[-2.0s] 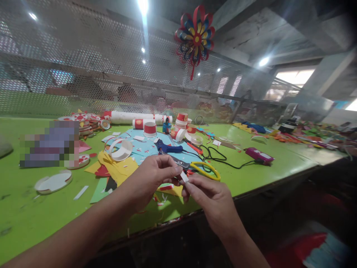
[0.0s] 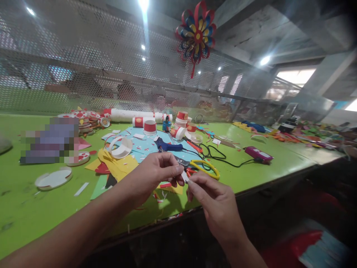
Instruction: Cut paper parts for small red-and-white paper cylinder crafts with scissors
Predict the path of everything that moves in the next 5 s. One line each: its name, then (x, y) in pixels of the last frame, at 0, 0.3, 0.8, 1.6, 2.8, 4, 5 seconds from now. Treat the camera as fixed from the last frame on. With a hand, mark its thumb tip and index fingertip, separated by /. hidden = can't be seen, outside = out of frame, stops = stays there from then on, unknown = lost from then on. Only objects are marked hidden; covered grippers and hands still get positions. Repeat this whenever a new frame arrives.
left hand: (191, 172)/(179, 175) (191, 171)/(181, 176) (191, 172)/(181, 177) (190, 173)/(181, 176) (192, 172)/(182, 177) (191, 173)/(182, 178) (193, 175)/(185, 180)
right hand: (190, 183)/(187, 190) (189, 185)/(187, 193) (189, 186)/(186, 194) (190, 188)/(187, 190) (192, 189)/(188, 193) stops

